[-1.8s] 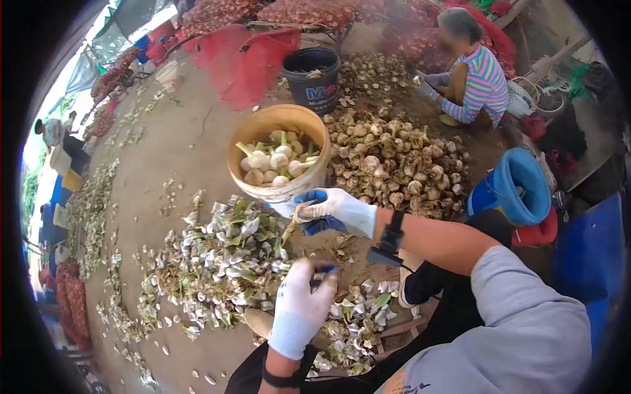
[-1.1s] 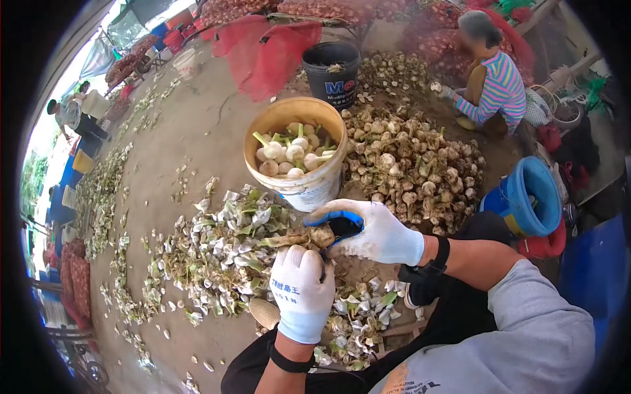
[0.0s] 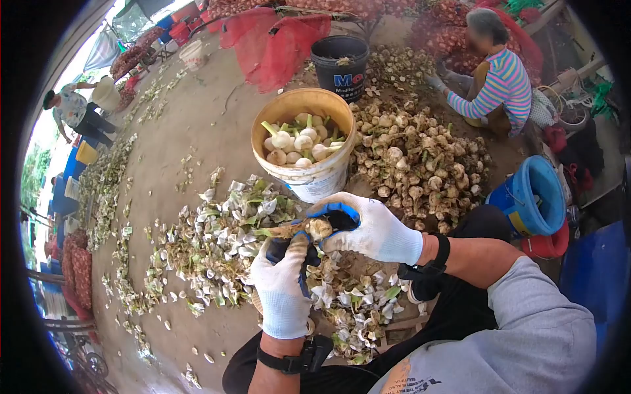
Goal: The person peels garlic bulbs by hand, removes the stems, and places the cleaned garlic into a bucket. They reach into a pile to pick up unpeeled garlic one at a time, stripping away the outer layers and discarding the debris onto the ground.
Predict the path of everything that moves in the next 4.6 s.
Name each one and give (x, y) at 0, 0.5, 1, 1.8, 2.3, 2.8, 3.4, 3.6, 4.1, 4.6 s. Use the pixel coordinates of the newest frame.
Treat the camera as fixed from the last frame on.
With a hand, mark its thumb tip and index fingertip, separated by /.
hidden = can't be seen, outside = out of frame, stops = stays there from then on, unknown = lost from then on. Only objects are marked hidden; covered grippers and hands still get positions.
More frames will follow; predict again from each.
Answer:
garlic bulb with green stem: (314, 229) (314, 227) (316, 219) (324, 220) (315, 236) (316, 235) (317, 238) (309, 229) (323, 224) (308, 132)
small blue-handled knife: (303, 268) hidden hidden (287, 252) (288, 259) (295, 254) (303, 269) (302, 265) (264, 265) (278, 255)
left hand: (299, 233)/(299, 227) (301, 237)/(297, 226) (302, 231)/(301, 225) (288, 262)/(288, 236) (303, 250)/(299, 242) (299, 246)/(295, 241) (293, 250)/(295, 247) (294, 252)/(291, 247) (249, 245)/(248, 238) (279, 262)/(270, 263)
right hand: (323, 250)/(313, 211) (335, 203)/(315, 212) (331, 200)/(320, 199) (335, 218)/(317, 207) (322, 244)/(304, 223) (323, 243)/(310, 226) (326, 237)/(311, 223) (316, 231)/(302, 210) (338, 221)/(323, 206) (352, 110)/(352, 106)

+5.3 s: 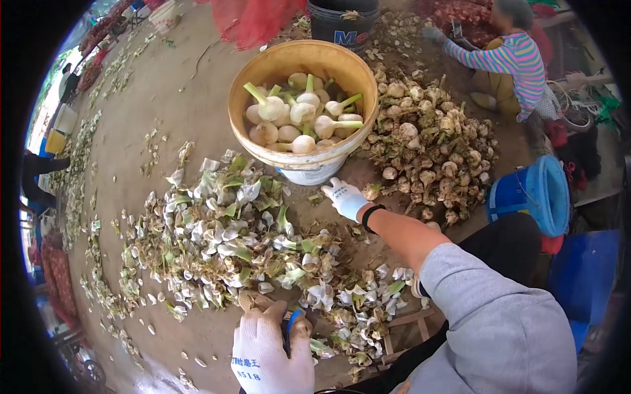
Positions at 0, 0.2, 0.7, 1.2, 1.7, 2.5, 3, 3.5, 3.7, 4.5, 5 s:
garlic bulb with green stem: (359, 258) (349, 268) (322, 295) (395, 304) (399, 301) (367, 314) (381, 299) (376, 291) (364, 287) (387, 280) (390, 303)
small blue-handled knife: (293, 321) (288, 326) (340, 332) (395, 337) (354, 369) (353, 368) hidden hidden hidden hidden (324, 322)
left hand: (294, 326)/(285, 309) (290, 330)/(279, 313) (339, 333)/(326, 332) (393, 326)/(395, 347) (357, 332)/(345, 316) (338, 332)/(343, 329) (349, 330)/(333, 308) (347, 318)/(335, 299) (334, 310)/(316, 288) (323, 320)/(312, 301) (339, 329)/(316, 300)
right hand: (338, 202)/(327, 189) (331, 204)/(326, 188) (340, 322)/(307, 279) (420, 333)/(411, 307) (412, 328)/(410, 283) (380, 328)/(383, 330) (423, 308)/(368, 257) (416, 271)/(354, 263) (388, 348)/(352, 257) (394, 285)/(358, 248) (395, 329)/(376, 267)

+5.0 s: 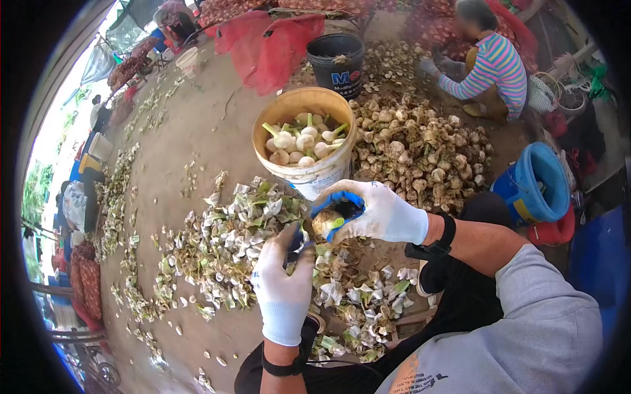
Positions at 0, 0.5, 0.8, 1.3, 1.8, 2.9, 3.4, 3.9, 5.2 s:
garlic bulb with green stem: (326, 223) (323, 237) (326, 241) (320, 225) (319, 225) (311, 227) (344, 189) (308, 132) hidden
garlic bulb with thick green stem: hidden hidden hidden hidden hidden hidden hidden (371, 200) (345, 198)
small blue-handled knife: (295, 244) (310, 258) (304, 254) (297, 249) (289, 247) (300, 248) (299, 246) (286, 244) hidden
left hand: (304, 251)/(291, 228) (312, 257)/(308, 243) (308, 254)/(302, 244) (306, 248)/(303, 242) (305, 247)/(293, 231) (316, 242)/(305, 242) (306, 245)/(298, 251) (291, 244)/(283, 241) (309, 207)/(318, 209)
right hand: (332, 241)/(318, 203) (331, 249)/(316, 221) (333, 255)/(311, 229) (333, 221)/(324, 211) (337, 221)/(323, 213) (327, 222)/(318, 214) (360, 175)/(347, 177) (369, 181)/(375, 174) (340, 226)/(325, 185)

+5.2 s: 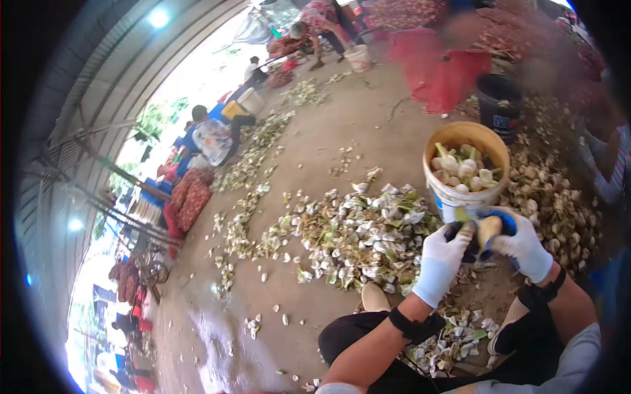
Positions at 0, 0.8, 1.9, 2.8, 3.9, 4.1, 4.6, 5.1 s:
garlic bulb with thick green stem: (487, 230) (491, 210) (468, 219) (481, 227) (474, 235) (475, 231) (498, 222) (482, 162)
small blue-handled knife: hidden hidden hidden hidden hidden (478, 261) (468, 251) (459, 242)
left hand: (470, 222)/(472, 227) (473, 255)/(467, 249) (459, 233)/(453, 219) (440, 242)/(439, 226) (467, 246)/(467, 241) (478, 263)/(480, 248) (435, 228)/(433, 224) (461, 243)/(447, 241)
right hand: (489, 242)/(485, 211) (483, 231)/(488, 193) (484, 225)/(474, 206) (494, 236)/(493, 200) (494, 230)/(486, 220) (496, 221)/(489, 224) (528, 213)/(511, 203) (508, 154)/(508, 146)

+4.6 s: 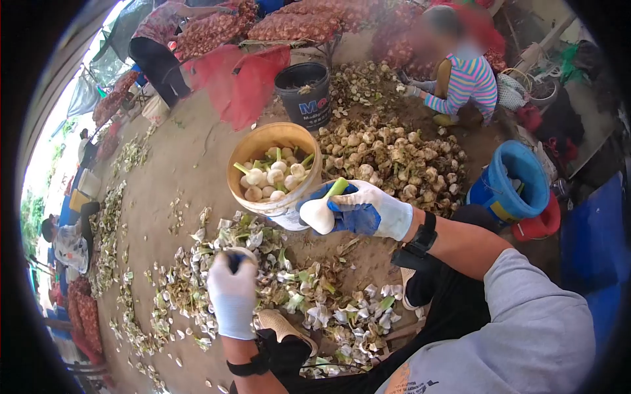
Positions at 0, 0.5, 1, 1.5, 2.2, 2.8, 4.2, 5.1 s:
garlic bulb with thick green stem: (318, 215) (281, 162) hidden hidden hidden hidden hidden hidden
large garlic bulb with stem: hidden hidden hidden hidden (346, 231) (347, 191) (337, 212) (340, 203)
small blue-handled knife: (289, 267) (278, 261) (308, 256) (313, 268) (348, 256) (349, 230) hidden hidden
left hand: (244, 261)/(243, 257) (280, 262)/(265, 267) (306, 261)/(295, 254) (313, 273)/(301, 267) (346, 262)/(339, 257) (345, 243)/(338, 246) (317, 225)/(309, 212) (295, 256)/(292, 244)
right hand: (332, 198)/(311, 195) (296, 144)/(298, 134) (375, 218)/(371, 212) (356, 250)/(364, 247) (358, 254)/(332, 217) (351, 215)/(342, 178) (349, 197)/(329, 208) (352, 206)/(348, 189)

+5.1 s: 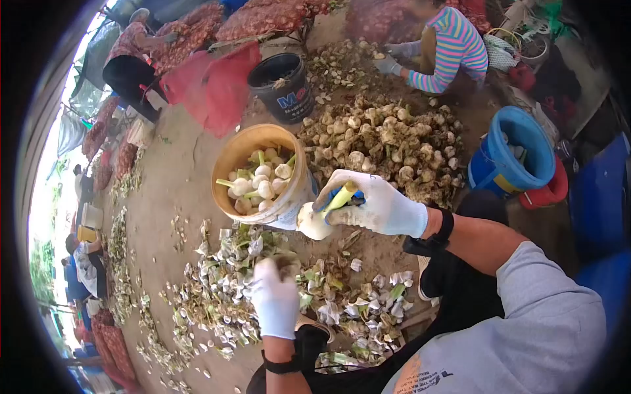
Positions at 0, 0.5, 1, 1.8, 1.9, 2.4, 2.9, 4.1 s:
large garlic bulb with stem: (315, 221) (302, 239) (299, 252) (303, 242) (304, 240) (338, 192) (261, 167) (277, 173)
small blue-handled knife: hidden (295, 263) (264, 267) (300, 266) (300, 266) (307, 258) (310, 278) (313, 277)
left hand: (285, 272)/(280, 260) (296, 269)/(286, 253) (271, 265)/(266, 264) (304, 267)/(299, 263) (304, 266)/(299, 262) (311, 258)/(313, 260) (309, 282)/(298, 272) (317, 278)/(304, 274)
right hand: (328, 222)/(323, 202) (323, 254)/(308, 245) (332, 261)/(318, 261) (336, 245)/(326, 244) (338, 245)/(327, 245) (369, 170)/(349, 172) (300, 137)/(286, 150) (322, 220)/(313, 216)

